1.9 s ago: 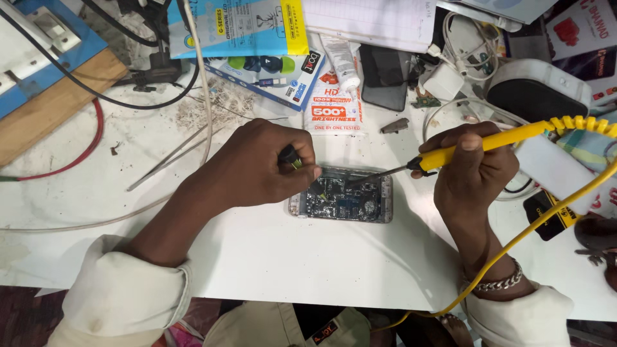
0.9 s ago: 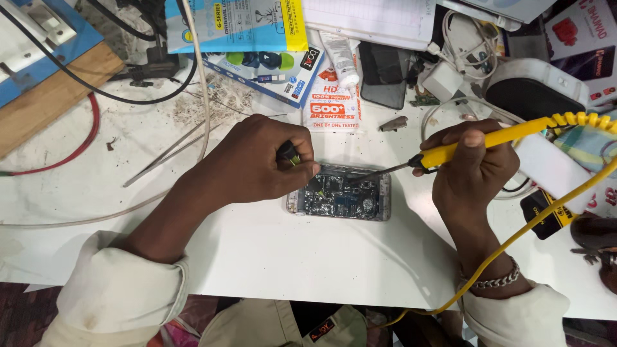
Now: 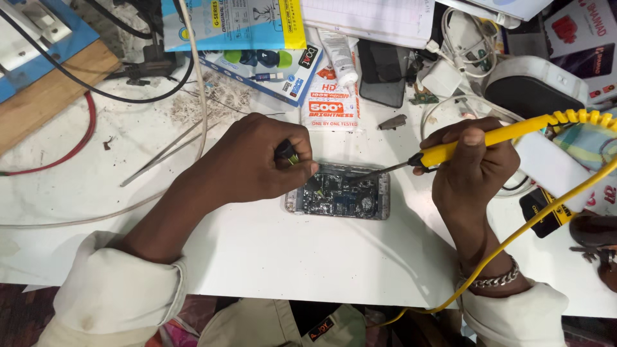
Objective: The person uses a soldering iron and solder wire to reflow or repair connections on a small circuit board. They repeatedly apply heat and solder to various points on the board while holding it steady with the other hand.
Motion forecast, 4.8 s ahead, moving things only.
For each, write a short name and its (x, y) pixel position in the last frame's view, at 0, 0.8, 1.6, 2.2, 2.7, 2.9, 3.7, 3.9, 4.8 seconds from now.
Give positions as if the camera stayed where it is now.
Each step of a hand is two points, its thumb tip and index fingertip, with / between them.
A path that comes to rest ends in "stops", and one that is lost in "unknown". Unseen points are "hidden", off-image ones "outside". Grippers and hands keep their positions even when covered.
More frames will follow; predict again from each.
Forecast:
yellow soldering iron: (450, 151) (466, 147) (462, 148) (462, 148) (462, 147) (462, 149) (462, 149) (462, 150) (469, 149)
right hand: (477, 132)/(451, 141) (500, 126)/(471, 142) (493, 130)/(461, 141) (489, 126)/(465, 141) (491, 121)/(464, 138) (492, 123)/(465, 142) (492, 127)/(461, 142) (493, 126)/(461, 143) (505, 124)/(469, 142)

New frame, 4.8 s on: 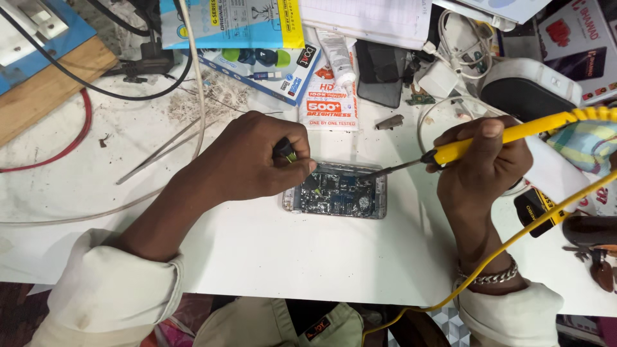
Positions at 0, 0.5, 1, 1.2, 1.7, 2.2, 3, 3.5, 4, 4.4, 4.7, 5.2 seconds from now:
right hand: (499, 125)/(464, 142) (496, 125)/(463, 142) (496, 122)/(463, 141) (497, 123)/(464, 140) (497, 123)/(466, 142) (496, 127)/(463, 144) (502, 125)/(467, 141) (500, 127)/(462, 144) (507, 132)/(466, 149) stops

